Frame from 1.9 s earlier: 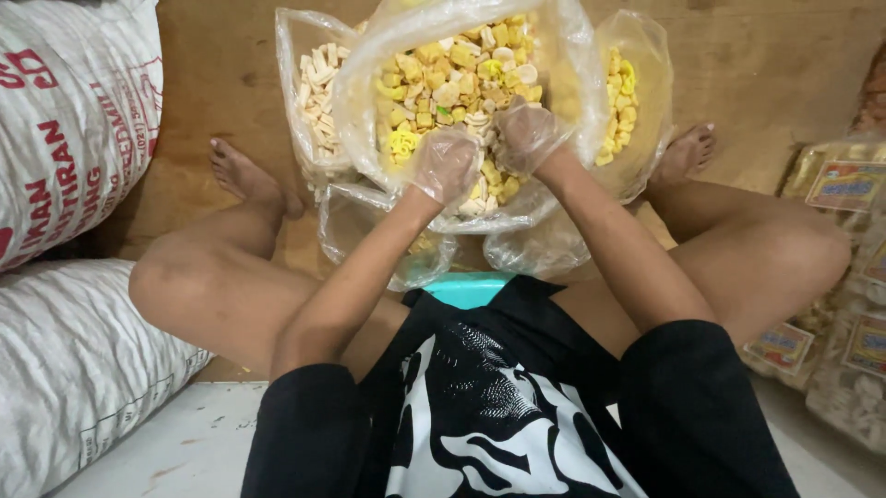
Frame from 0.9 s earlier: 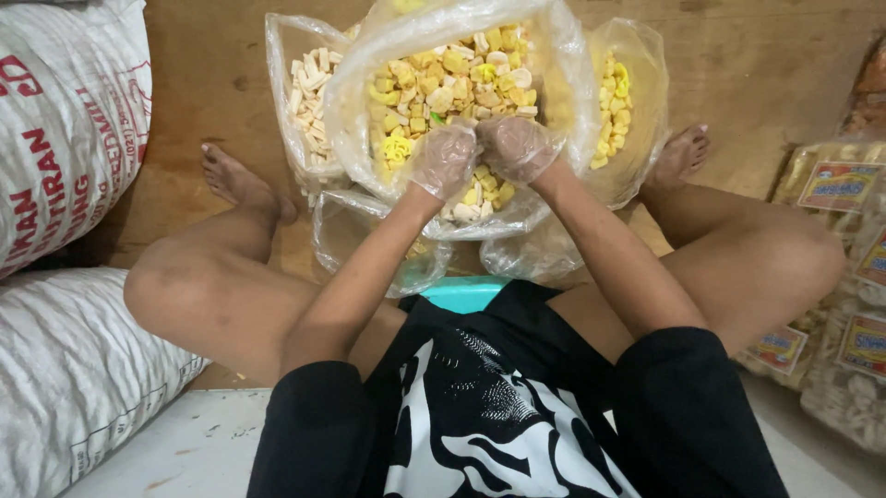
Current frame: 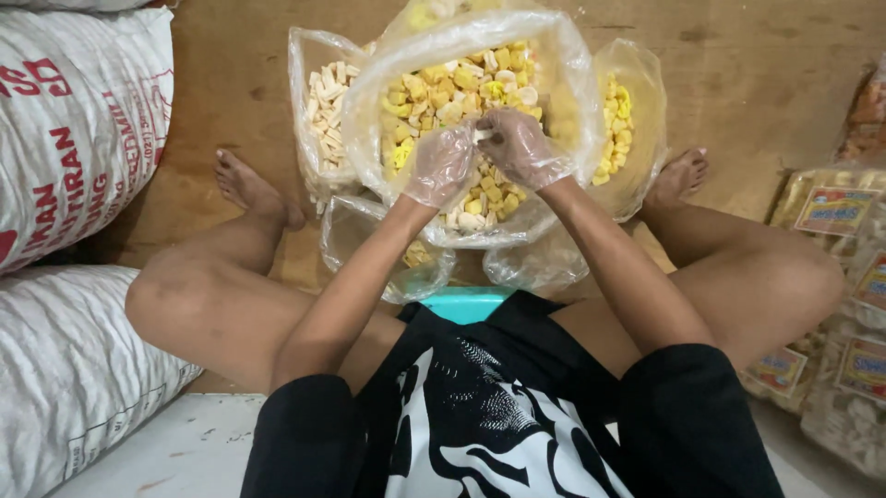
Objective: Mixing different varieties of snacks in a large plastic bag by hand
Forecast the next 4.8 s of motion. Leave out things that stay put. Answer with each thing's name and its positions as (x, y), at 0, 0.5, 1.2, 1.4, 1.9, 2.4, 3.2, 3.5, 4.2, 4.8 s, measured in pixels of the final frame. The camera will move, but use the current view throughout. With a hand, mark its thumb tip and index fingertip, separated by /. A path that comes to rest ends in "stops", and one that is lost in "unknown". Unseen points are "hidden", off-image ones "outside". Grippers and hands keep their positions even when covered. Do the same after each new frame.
left hand: (473, 145)/(472, 139) (471, 128)/(470, 122) (354, 25)/outside (268, 10)/outside (223, 36)/(240, 60) (282, 63)/(293, 80) (453, 95)/(449, 117) (409, 105)/(440, 102) (483, 177)/(483, 181) (492, 179)/(495, 178)
right hand: (477, 148)/(476, 132) (477, 131)/(472, 112) (361, 41)/(348, 29) (292, 14)/(295, 19) (288, 61)/(296, 73) (349, 9)/(306, 9) (489, 87)/(458, 80) (502, 135)/(468, 112) (499, 168)/(493, 139) (502, 151)/(509, 158)

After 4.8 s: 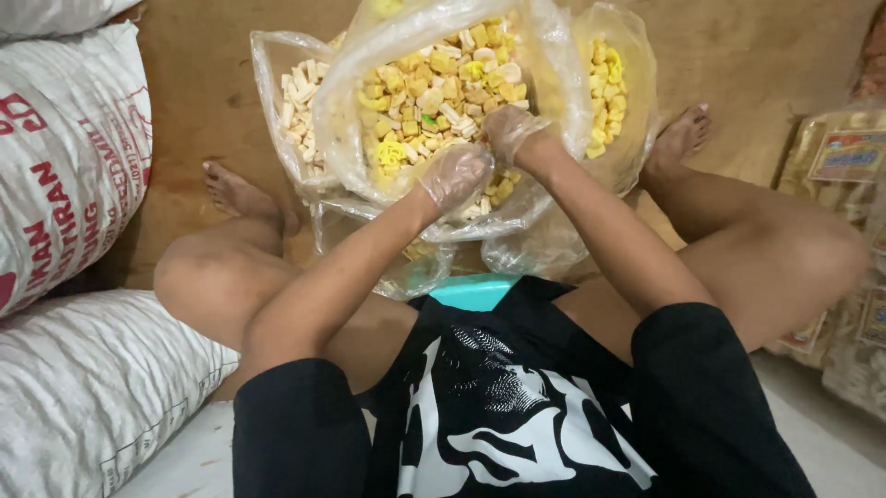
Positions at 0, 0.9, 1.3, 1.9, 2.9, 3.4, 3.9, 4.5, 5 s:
handful of yellow snack pieces: hidden (517, 87) (548, 103) (619, 60) hidden hidden hidden hidden hidden
left hand: (485, 169)/(488, 168) (495, 125)/(486, 137) (542, 143)/(524, 142) (617, 81)/(611, 66) (567, 56)/(581, 39) (425, 93)/(442, 87) (451, 138)/(447, 148) (482, 171)/(485, 181) (486, 180)/(478, 182)
right hand: (492, 142)/(499, 148) (492, 116)/(490, 103) (537, 115)/(527, 103) (626, 56)/(626, 49) (638, 52)/(658, 25) (514, 62)/(515, 43) (498, 106)/(498, 123) (505, 166)/(510, 167) (489, 152)/(491, 158)

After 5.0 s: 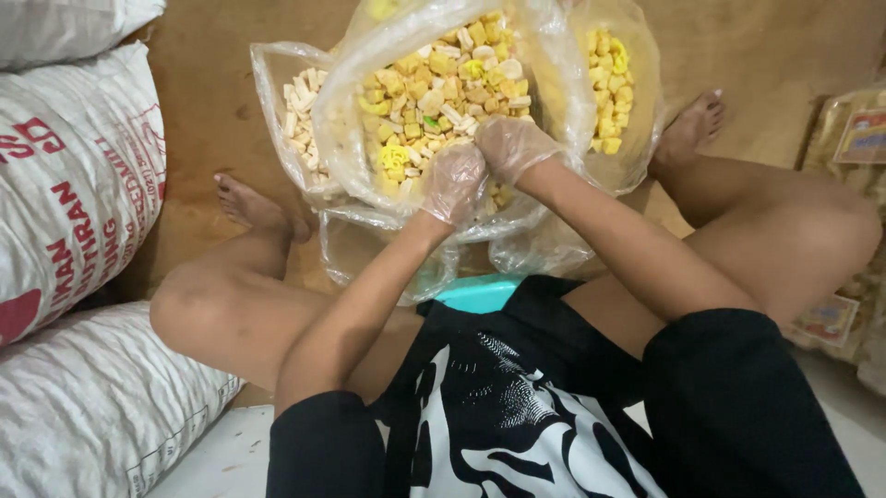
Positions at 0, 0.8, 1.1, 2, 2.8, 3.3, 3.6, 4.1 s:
handful of yellow snack pieces: hidden hidden hidden hidden (468, 123) (471, 88) (509, 93) (643, 51)
left hand: (485, 174)/(478, 176) (468, 173)/(466, 176) (467, 174)/(466, 180) (461, 167)/(463, 176) (463, 136)/(467, 146) (462, 105)/(465, 63) (499, 112)/(500, 68) (604, 62)/(616, 57)
right hand: (489, 146)/(491, 152) (510, 147)/(511, 154) (504, 154)/(515, 149) (502, 168)/(505, 157) (474, 138)/(464, 127) (480, 89)/(467, 80) (520, 102)/(504, 83) (652, 71)/(643, 32)

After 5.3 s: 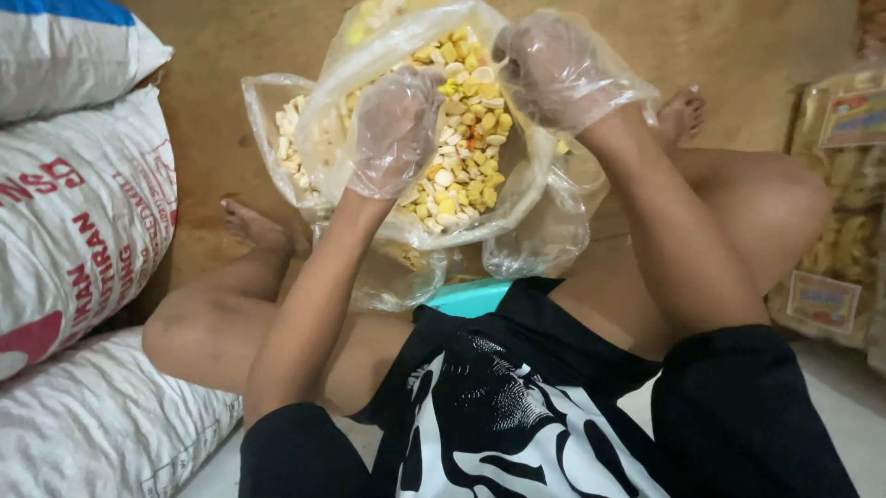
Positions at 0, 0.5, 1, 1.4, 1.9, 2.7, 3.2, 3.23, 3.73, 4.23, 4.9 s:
left hand: (419, 100)/(430, 86) (414, 175)/(421, 182) (417, 181)/(421, 185) (412, 162)/(420, 179) (405, 107)/(421, 115) (413, 114)/(424, 126) (409, 87)/(420, 87) (416, 85)/(429, 89) (511, 51)/(516, 86) (582, 41)/(591, 58) (578, 44)/(580, 59)
right hand: (515, 55)/(499, 68) (487, 139)/(481, 115) (464, 135)/(467, 94) (462, 125)/(456, 112) (412, 85)/(408, 96) (415, 118)/(421, 120) (435, 100)/(440, 113) (440, 102)/(446, 114) (527, 77)/(529, 87) (596, 84)/(600, 76) (598, 67)/(607, 56)

